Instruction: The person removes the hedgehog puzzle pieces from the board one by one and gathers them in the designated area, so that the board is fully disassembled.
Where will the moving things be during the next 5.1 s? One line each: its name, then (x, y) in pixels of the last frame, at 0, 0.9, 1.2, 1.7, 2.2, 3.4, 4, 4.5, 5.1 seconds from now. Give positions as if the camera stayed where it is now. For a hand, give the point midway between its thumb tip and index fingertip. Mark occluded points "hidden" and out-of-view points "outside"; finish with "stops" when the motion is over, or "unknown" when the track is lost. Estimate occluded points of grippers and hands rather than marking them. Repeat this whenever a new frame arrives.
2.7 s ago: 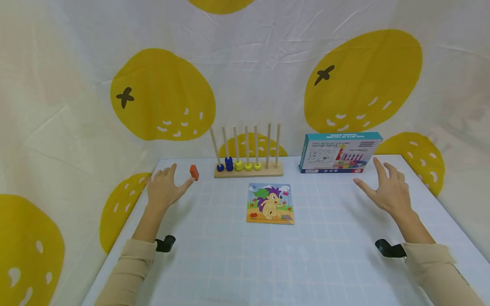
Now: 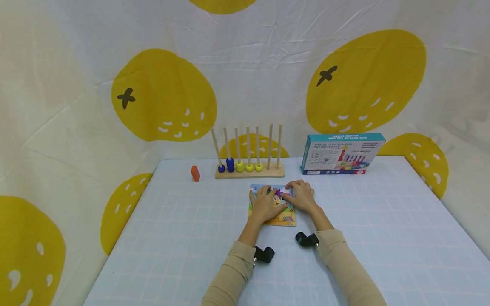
puzzle piece with pink butterfly and purple spikes: (285, 193) (285, 193) (285, 193) (285, 193) (285, 192) (354, 195) stops
right hand: (284, 193) (284, 195) (284, 195) (284, 193) (286, 189) (357, 189) (355, 191) (351, 196) (351, 198)

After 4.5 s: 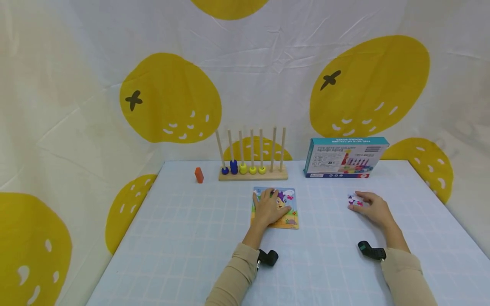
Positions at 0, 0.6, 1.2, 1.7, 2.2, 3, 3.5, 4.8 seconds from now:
left hand: (284, 199) (284, 200) (284, 200) (279, 203) (282, 210) (287, 217) stops
right hand: (354, 199) (355, 201) (357, 198) (353, 190) (303, 186) (279, 194) stops

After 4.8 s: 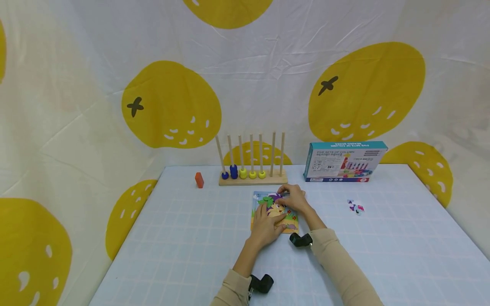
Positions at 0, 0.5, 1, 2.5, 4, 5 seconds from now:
puzzle piece with purple hair and green leaves: (275, 198) (275, 198) (274, 198) (275, 196) (334, 199) (336, 202)
right hand: (277, 198) (276, 195) (276, 196) (280, 191) (338, 196) (338, 202)

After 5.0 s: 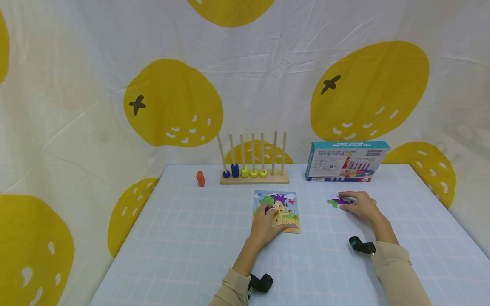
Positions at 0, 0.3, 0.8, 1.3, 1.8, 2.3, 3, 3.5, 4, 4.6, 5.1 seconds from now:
right hand: (340, 202) (341, 203) (341, 202) (340, 202) (329, 196) (289, 193) (269, 197) stops

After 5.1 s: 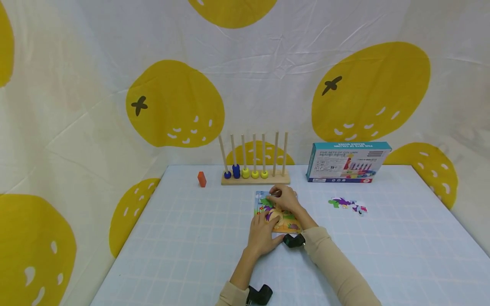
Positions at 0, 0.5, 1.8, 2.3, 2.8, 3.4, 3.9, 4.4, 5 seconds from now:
puzzle piece with blue sky and green leaves: (263, 198) (265, 197) (309, 196) (318, 199) stops
right hand: (268, 197) (266, 196) (307, 190) (316, 195) (316, 199) (318, 202) stops

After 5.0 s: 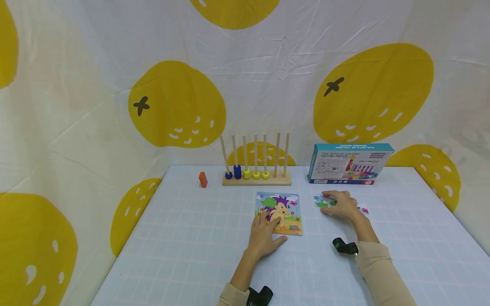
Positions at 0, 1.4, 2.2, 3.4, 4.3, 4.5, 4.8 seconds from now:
right hand: (322, 203) (323, 203) (296, 207) (289, 213) stops

